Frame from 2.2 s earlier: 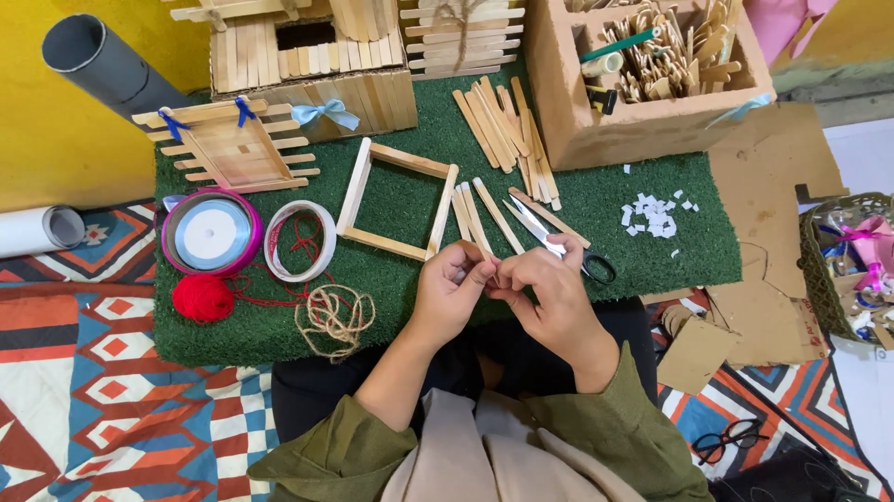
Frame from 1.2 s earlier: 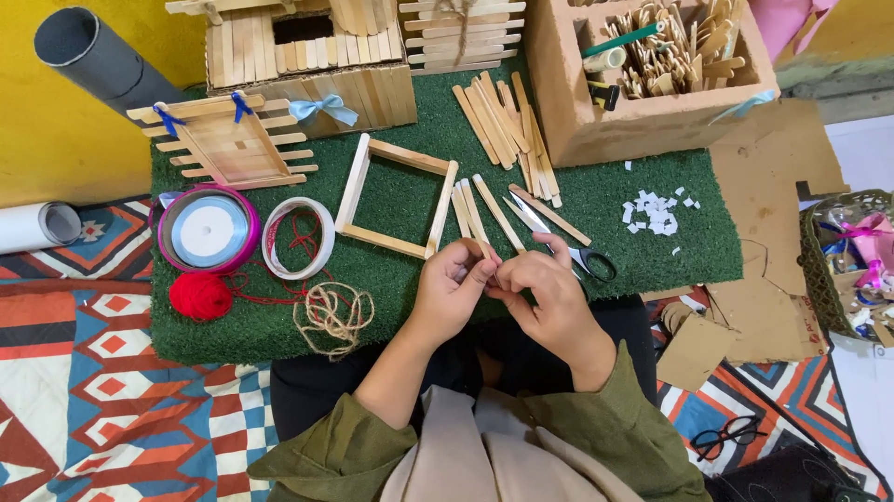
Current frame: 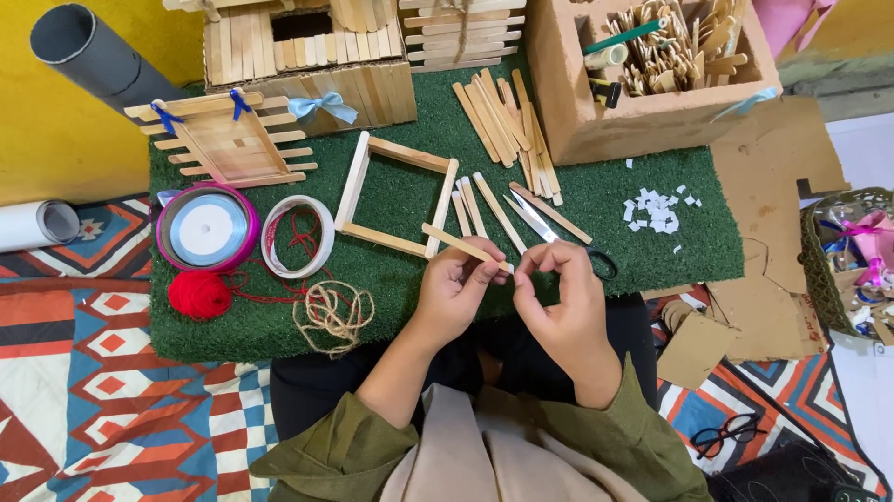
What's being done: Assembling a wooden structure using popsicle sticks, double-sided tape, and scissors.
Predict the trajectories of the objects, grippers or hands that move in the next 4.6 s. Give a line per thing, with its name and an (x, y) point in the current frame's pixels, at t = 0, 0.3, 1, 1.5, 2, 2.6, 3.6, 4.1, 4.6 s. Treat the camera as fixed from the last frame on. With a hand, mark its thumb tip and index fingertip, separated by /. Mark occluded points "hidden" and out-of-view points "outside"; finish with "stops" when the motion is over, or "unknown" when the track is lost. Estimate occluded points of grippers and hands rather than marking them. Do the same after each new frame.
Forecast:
darker popsicle stick: (550, 213) (550, 213) (550, 213) (550, 213) (542, 210) (479, 248) stops
left hand: (493, 260)/(500, 259) (494, 259)/(504, 258) (471, 252)/(484, 256) (482, 253)/(490, 250) (488, 259)/(493, 249) (488, 258)/(493, 250) (483, 255)/(496, 249) (479, 248)/(496, 251) (478, 249)/(500, 251)
right hand: (521, 275)/(544, 277) (521, 274)/(532, 276) (676, 222)/(667, 224) (583, 233)/(583, 235) (572, 240)/(574, 239) (514, 276)/(515, 280) (516, 272)/(514, 264) (514, 274)/(509, 268) (516, 271)/(521, 268)

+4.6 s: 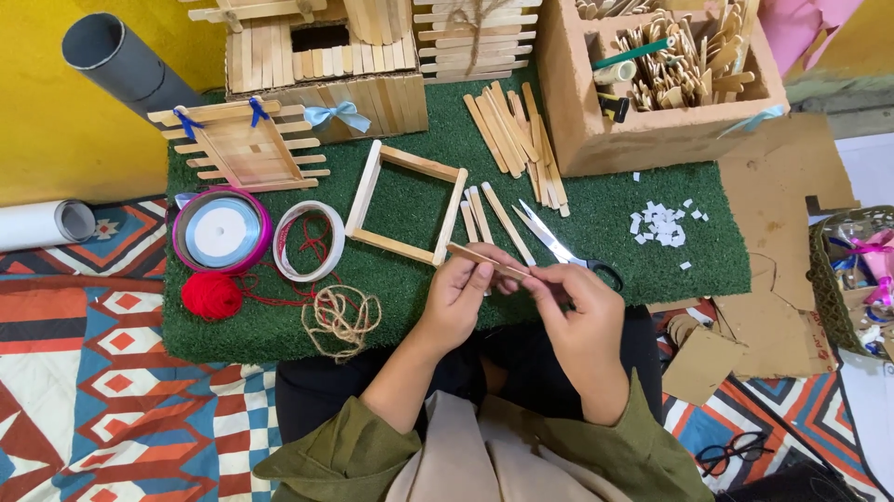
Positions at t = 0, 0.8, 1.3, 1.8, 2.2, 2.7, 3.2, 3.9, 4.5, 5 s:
pale popsicle stick: (489, 264) (512, 268) (514, 269) (510, 268) (509, 271) (505, 272) (506, 288) (533, 230) (505, 240) (505, 240)
darker popsicle stick: (489, 261) (511, 267) (514, 267) (510, 267) (509, 269) (505, 270) (506, 286) (533, 230) (505, 240) (505, 240)
white double-sided tape roll: (309, 241) (309, 241) (309, 241) (309, 241) (309, 241) (309, 241) (309, 241) (309, 241) (302, 241) (310, 269)
left hand: (489, 258)/(510, 261) (476, 261)/(500, 253) (471, 257)/(497, 254) (470, 257)/(492, 258) (465, 254)/(489, 257) (471, 258)/(491, 261) (475, 263)/(502, 276) (433, 264)/(432, 226) (334, 250)/(335, 229) (285, 287)/(288, 275)
right hand: (525, 280)/(531, 277) (555, 272)/(561, 271) (567, 277)/(562, 267) (562, 277)/(561, 268) (549, 272)/(553, 268) (548, 275)/(548, 271) (542, 296)/(537, 300) (547, 270)/(551, 261) (488, 270)/(488, 258) (517, 270)/(517, 258)

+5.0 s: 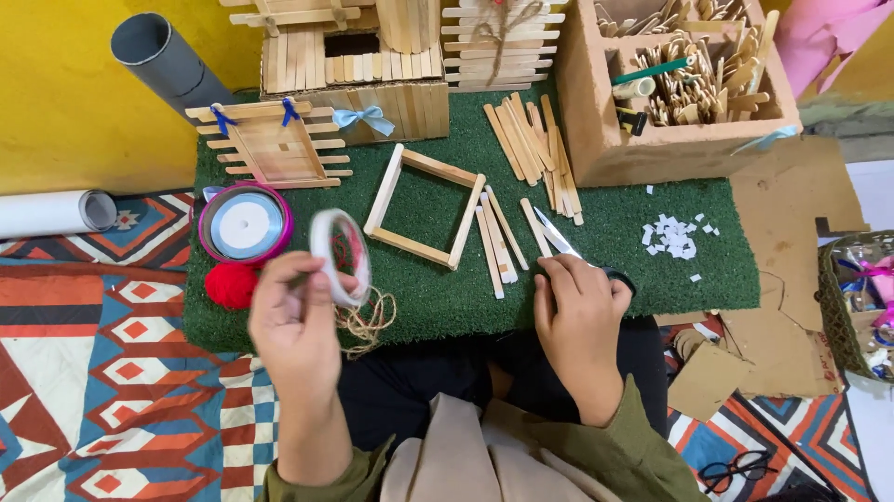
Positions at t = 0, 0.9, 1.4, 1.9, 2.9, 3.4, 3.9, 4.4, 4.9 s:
white double-sided tape roll: (341, 258) (464, 300) (483, 322) (458, 309) (469, 319) (481, 343) (485, 339) (494, 332) (502, 324)
black-handled scissors: (576, 255) (576, 255) (585, 267) (582, 288) (546, 319) (539, 324) (543, 325) (547, 332) (555, 341)
left hand: (319, 272)/(322, 261) (469, 345)/(468, 299) (484, 352)/(490, 328) (445, 309)/(440, 275) (469, 304)/(474, 274) (482, 326)/(496, 302) (484, 337)/(499, 322) (486, 354)/(508, 323) (505, 354)/(515, 346)
right hand: (539, 272)/(539, 260) (477, 348)/(480, 334) (582, 290)/(598, 271) (605, 323)/(602, 277) (547, 376)/(547, 313) (553, 380)/(556, 327) (564, 355)/(565, 321) (594, 362)/(564, 318) (581, 392)/(564, 321)

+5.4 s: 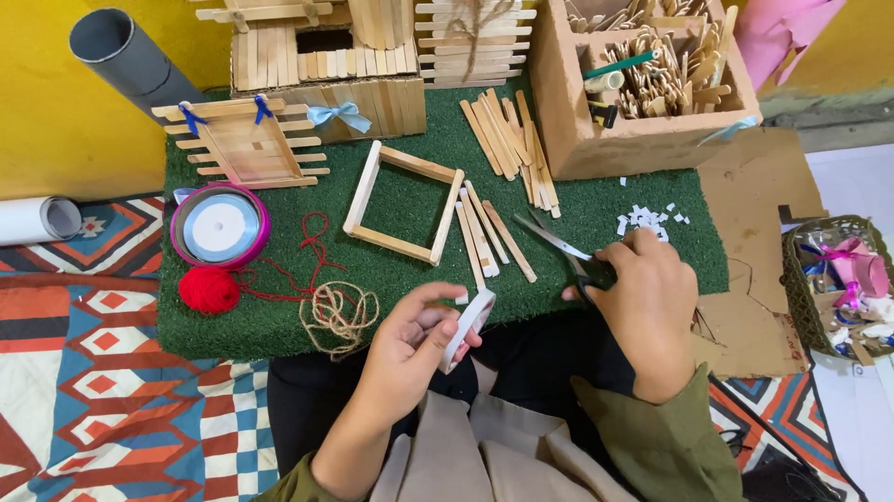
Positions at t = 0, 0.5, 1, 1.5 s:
white double-sided tape roll: (467, 329) (476, 335) (450, 306) (315, 261)
black-handled scissors: (573, 254) (558, 240) stops
left hand: (456, 326)/(462, 292) (468, 326)/(478, 293) (435, 339)/(404, 265) (377, 283)/(367, 250)
right hand: (570, 293)/(602, 259) (521, 301)/(517, 277) (538, 286)/(543, 281) (526, 273)/(539, 245)

